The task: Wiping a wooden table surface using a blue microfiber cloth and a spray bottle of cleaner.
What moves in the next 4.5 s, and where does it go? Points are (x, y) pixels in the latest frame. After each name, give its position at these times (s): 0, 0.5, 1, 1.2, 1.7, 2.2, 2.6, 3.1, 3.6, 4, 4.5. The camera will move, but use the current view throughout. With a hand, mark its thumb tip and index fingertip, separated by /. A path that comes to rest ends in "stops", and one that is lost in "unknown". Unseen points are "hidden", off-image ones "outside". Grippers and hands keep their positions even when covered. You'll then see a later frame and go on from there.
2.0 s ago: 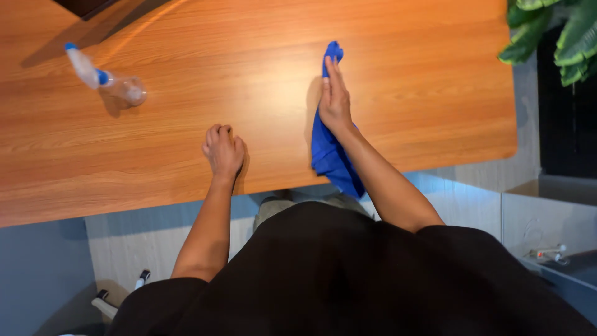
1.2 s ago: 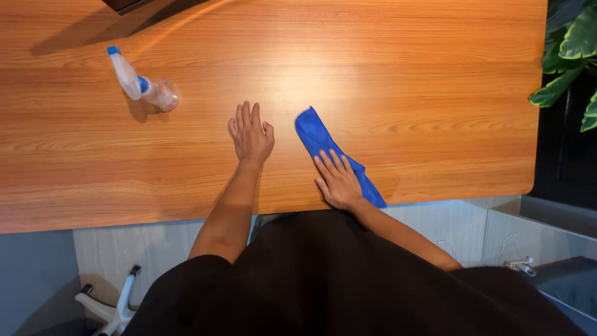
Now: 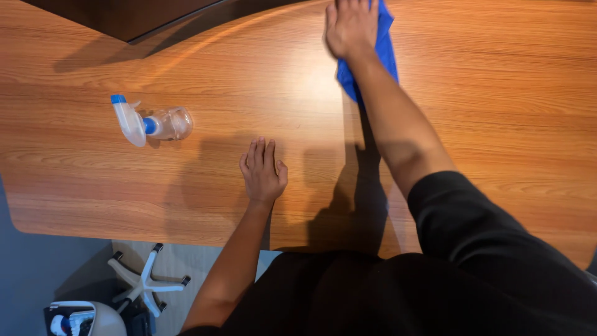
blue microfiber cloth: (378, 45) (378, 63) (378, 81) (378, 89) (362, 193) (350, 210) (424, 210) (564, 209) outside (472, 203) (386, 220)
left hand: (278, 162)/(270, 142) (277, 164)/(270, 146) (274, 161)/(267, 141) (277, 157)/(269, 138) (287, 149)/(279, 128) (290, 149)/(283, 128) (292, 150)/(285, 130) (299, 164)/(285, 146) (301, 174)/(285, 160) (302, 174)/(286, 159) (284, 162)/(270, 144)

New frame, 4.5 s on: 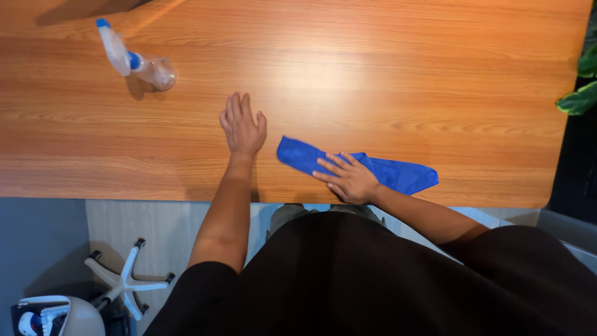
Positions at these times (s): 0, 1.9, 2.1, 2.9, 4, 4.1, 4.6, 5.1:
blue microfiber cloth: (359, 165) hidden (362, 45) (457, 149) (344, 192) (335, 193) (248, 186) (183, 181)
clear spray bottle with blue nozzle: (139, 63) (139, 63) (139, 63) (139, 63) (139, 63) (139, 63) (139, 63) (180, 52)
left hand: (260, 114)/(245, 95) (249, 106)/(234, 87) (247, 103)/(233, 82) (250, 110)/(237, 88) (326, 178)/(321, 166) (314, 177)/(313, 167) (221, 160)/(233, 155) (162, 154)/(175, 151)

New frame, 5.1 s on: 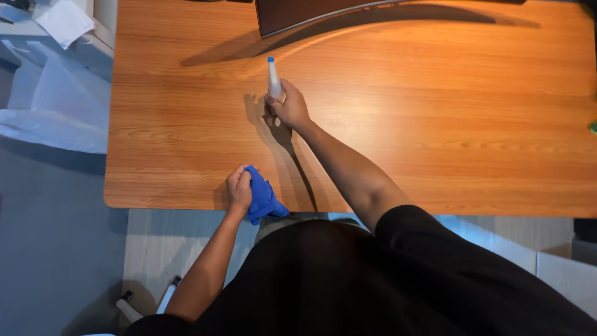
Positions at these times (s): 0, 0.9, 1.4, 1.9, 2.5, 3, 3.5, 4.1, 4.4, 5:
blue microfiber cloth: (262, 197) (290, 188) stops
clear spray bottle with blue nozzle: (275, 93) (389, 243) (375, 233) (373, 226) (390, 225) (378, 231) (377, 230) (374, 210) (372, 187) (373, 119)
left hand: (249, 171)/(258, 170) (286, 166)/(279, 157) (282, 163)/(274, 155) (284, 165)/(278, 156) stops
right hand: (267, 98)/(274, 85) (380, 228)/(383, 215) (365, 216)/(365, 208) (363, 208)/(363, 202) (384, 212)/(390, 197) (368, 216)/(370, 206) (367, 212)/(368, 206) (364, 191)/(365, 186) (363, 173)/(365, 165) (364, 104)/(367, 96)

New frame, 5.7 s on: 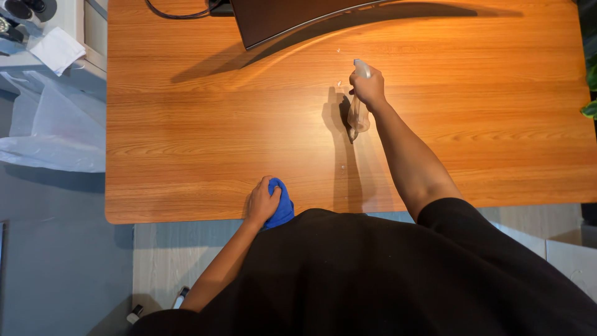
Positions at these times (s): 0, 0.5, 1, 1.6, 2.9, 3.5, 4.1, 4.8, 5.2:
blue microfiber cloth: (282, 205) (285, 206) (270, 215) (265, 223) (467, 158) (412, 178) (382, 171) (375, 181) (383, 178)
clear spray bottle with blue nozzle: (360, 94) (316, 96) (191, 111) (174, 92) stops
left hand: (277, 186)/(272, 176) (279, 188)/(274, 179) (261, 206)/(257, 194) (257, 215)/(253, 200) (369, 178)/(362, 157) (303, 184)/(296, 171) (293, 148)/(286, 129) stops
right hand: (352, 77)/(352, 64) (305, 93)/(309, 74) (178, 115)/(179, 85) (226, 145)/(236, 127) (501, 146)/(501, 142) (380, 184)/(383, 176) (344, 194)/(342, 182) (336, 196)/(335, 184) (341, 192)/(341, 179)

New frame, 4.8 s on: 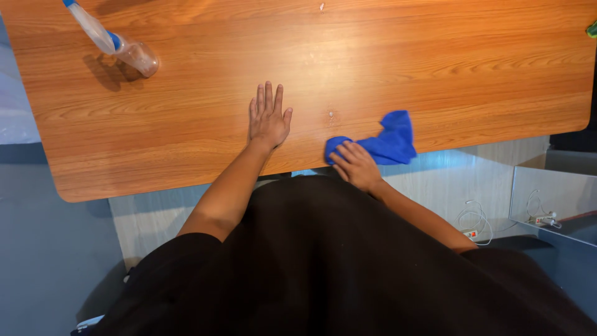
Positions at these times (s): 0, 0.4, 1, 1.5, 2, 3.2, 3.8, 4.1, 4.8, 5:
blue microfiber cloth: (381, 143) (390, 140) (372, 140) (370, 138) (373, 132) (373, 92) (367, 129) (370, 75) (379, 82) (405, 82)
right hand: (338, 160)/(337, 148) (344, 156)/(343, 142) (332, 158)/(329, 145) (326, 154)/(323, 139) (327, 148)/(325, 133) (322, 95)/(319, 79) (323, 156)/(316, 142) (320, 85)/(317, 69) (331, 92)/(326, 76) (353, 100)/(352, 85)

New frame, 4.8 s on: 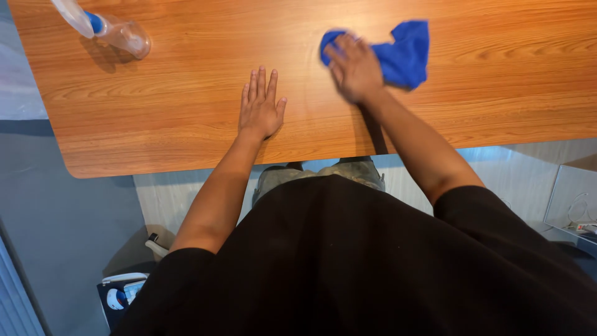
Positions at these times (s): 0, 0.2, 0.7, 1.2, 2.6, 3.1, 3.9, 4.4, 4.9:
blue microfiber cloth: (387, 58) (417, 59) (410, 64) (383, 105) (372, 127) (379, 108) (379, 77) (409, 60) (399, 57)
right hand: (331, 70)/(327, 51) (356, 80)/(356, 61) (353, 69)/(352, 51) (336, 127)/(328, 113) (322, 147)/(321, 133) (333, 117)/(331, 105) (329, 92)/(325, 79) (342, 62)/(341, 48) (338, 73)/(336, 59)

